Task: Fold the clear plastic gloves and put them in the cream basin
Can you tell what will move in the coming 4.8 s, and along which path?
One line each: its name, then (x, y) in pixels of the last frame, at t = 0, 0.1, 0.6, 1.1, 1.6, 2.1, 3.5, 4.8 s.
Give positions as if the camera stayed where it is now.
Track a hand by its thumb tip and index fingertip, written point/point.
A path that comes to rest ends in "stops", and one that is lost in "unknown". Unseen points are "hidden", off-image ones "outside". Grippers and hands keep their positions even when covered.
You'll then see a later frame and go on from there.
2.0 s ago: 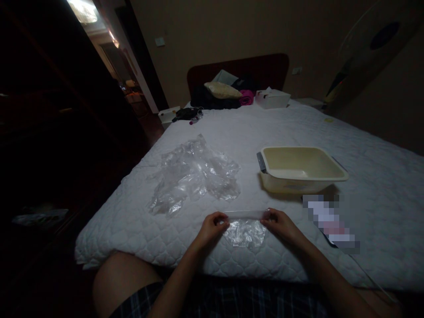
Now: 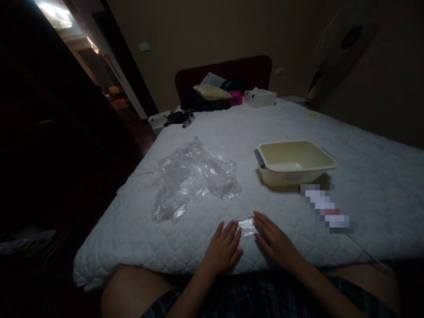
clear plastic glove: (246, 227) (241, 221) (236, 220) (242, 218) (243, 217) (240, 230) (244, 235) (239, 219)
left hand: (241, 250)/(242, 230) (238, 247)/(237, 226) (235, 249)/(235, 227) (235, 249)/(235, 227) (235, 248)/(235, 227) (223, 237)/(231, 229) (235, 237)/(239, 231) (234, 225)/(232, 220)
right hand: (257, 236)/(250, 219) (251, 234)/(244, 217) (242, 237)/(234, 219) (256, 220)/(253, 203) (249, 237)/(238, 226) (256, 234)/(245, 232) (252, 234)/(247, 228) (247, 222)/(244, 222)

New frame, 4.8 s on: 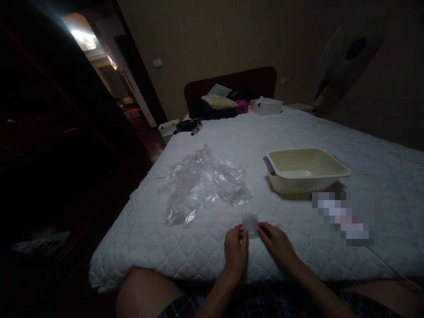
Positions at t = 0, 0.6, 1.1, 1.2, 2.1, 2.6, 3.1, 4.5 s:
left hand: (245, 232)/(243, 226) (244, 230)/(245, 221) (245, 231)/(247, 225) (247, 232)/(248, 224) (241, 233)/(242, 220) (243, 228)/(242, 229) (238, 226)/(239, 223) (243, 225)/(243, 228)
right hand: (258, 229)/(256, 230) (258, 226)/(256, 226) (256, 228)/(251, 224) (256, 228)/(251, 224) (258, 232)/(250, 227) (254, 219)/(250, 215) (248, 220)/(248, 222) (256, 215)/(255, 217)

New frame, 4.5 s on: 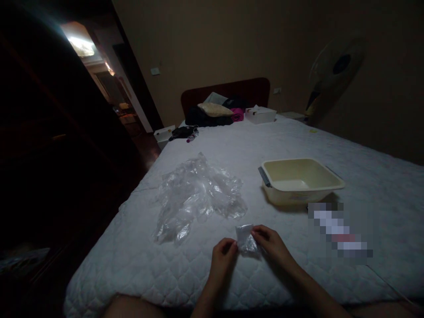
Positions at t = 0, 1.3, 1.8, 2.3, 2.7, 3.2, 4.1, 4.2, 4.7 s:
clear plastic glove: (246, 238) (274, 185) (270, 188) hidden hidden hidden hidden hidden hidden
clear plastic glove: hidden hidden hidden hidden hidden (227, 196) (255, 254) (256, 256) (258, 268)
right hand: (251, 231)/(250, 233) (277, 181)/(275, 179) (272, 190)/(269, 188) (272, 174)/(268, 175) (245, 184)/(241, 179) (240, 188)/(236, 188) (275, 227)/(270, 223) (275, 231)/(272, 219) (272, 252)/(262, 245)

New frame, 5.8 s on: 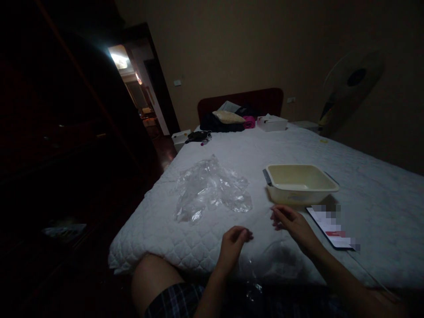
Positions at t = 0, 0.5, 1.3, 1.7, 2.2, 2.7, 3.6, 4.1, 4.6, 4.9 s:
clear plastic glove: (260, 258) (262, 250) (253, 232) (253, 231) (249, 225) (248, 225) (253, 226) (256, 224) stops
left hand: (246, 229)/(248, 232) (236, 213)/(236, 220) (234, 231)/(237, 221) (234, 234)/(237, 221) (233, 245)/(240, 238) (236, 244)/(241, 238) (244, 250)/(245, 244) stops
right hand: (273, 209)/(271, 210) (266, 214)/(267, 216) (261, 211)/(259, 210) (263, 218)/(260, 216) (251, 245)/(247, 239) (251, 236)/(248, 235) (257, 239)/(251, 237) (261, 252)/(252, 249) stops

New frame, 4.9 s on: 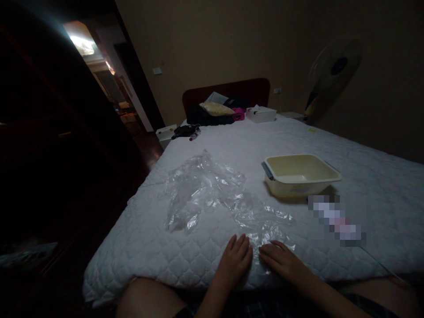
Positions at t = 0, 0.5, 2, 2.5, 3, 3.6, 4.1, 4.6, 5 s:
left hand: (250, 256)/(253, 249) (250, 257)/(252, 250) (250, 257)/(253, 249) (251, 257)/(254, 250) (250, 256)/(254, 251) (259, 259)/(265, 251) stops
right hand: (271, 260)/(259, 257) (266, 251)/(258, 244) (258, 241)/(250, 236) (257, 240)/(250, 236) (273, 234)/(267, 230) (286, 253)/(274, 247) (283, 257)/(270, 252) (271, 244)/(271, 241) (267, 241)/(263, 236)

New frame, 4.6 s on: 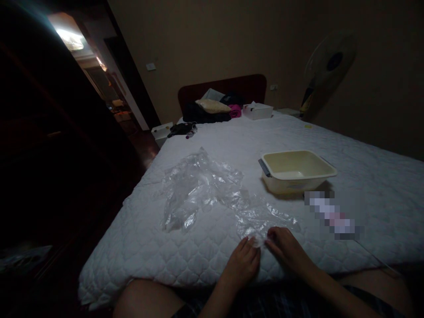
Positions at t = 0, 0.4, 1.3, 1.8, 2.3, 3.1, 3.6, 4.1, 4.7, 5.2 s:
right hand: (268, 240)/(268, 237) (264, 237)/(260, 233) (264, 236)/(258, 230) (258, 231)/(250, 230) (256, 227)/(251, 228) (292, 243)/(278, 238) (290, 244)/(276, 240) stops

